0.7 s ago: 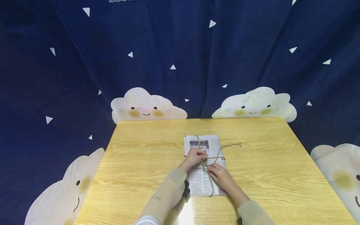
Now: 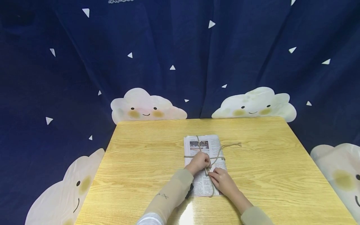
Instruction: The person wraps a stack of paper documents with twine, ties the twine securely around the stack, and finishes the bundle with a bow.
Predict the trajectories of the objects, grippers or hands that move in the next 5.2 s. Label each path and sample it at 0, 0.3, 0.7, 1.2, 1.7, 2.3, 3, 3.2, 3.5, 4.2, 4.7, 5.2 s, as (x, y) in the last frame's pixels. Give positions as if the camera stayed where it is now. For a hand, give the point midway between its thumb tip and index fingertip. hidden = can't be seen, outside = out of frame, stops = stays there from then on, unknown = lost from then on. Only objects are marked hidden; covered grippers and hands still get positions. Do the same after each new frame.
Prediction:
brown twine: (206, 162) (207, 163) (206, 163) (204, 160) (201, 158) stops
left hand: (208, 165) (208, 165) (208, 163) (205, 157) (198, 156) (192, 158) (182, 156) (182, 157) (181, 157) (179, 158) (178, 157) (181, 151)
right hand: (210, 176) (210, 176) (209, 176) (214, 168) (215, 157) (219, 157) (226, 155) (227, 155) (228, 155) (230, 156) (229, 155) (221, 145)

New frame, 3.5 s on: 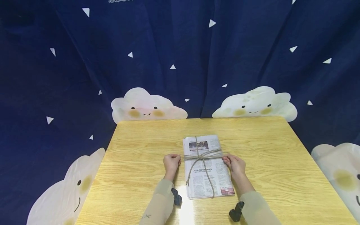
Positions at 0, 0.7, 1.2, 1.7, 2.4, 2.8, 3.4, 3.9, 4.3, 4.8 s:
stack of newspapers: (206, 166) (205, 167) (204, 167) (205, 167) (205, 167) (205, 167) (205, 167) (204, 167) (203, 162) (200, 160)
brown twine: (201, 157) (200, 158) (200, 158) (200, 158) (200, 158) (199, 158) (199, 158) (200, 158) (199, 153) (197, 151)
left hand: (181, 157) (179, 157) (178, 156) (182, 151) (182, 151) (182, 152) (188, 163) (191, 166) (190, 159) (187, 157)
right hand: (228, 155) (230, 155) (230, 155) (222, 145) (212, 139) (211, 143) (215, 155) (215, 167) (213, 166) (210, 162)

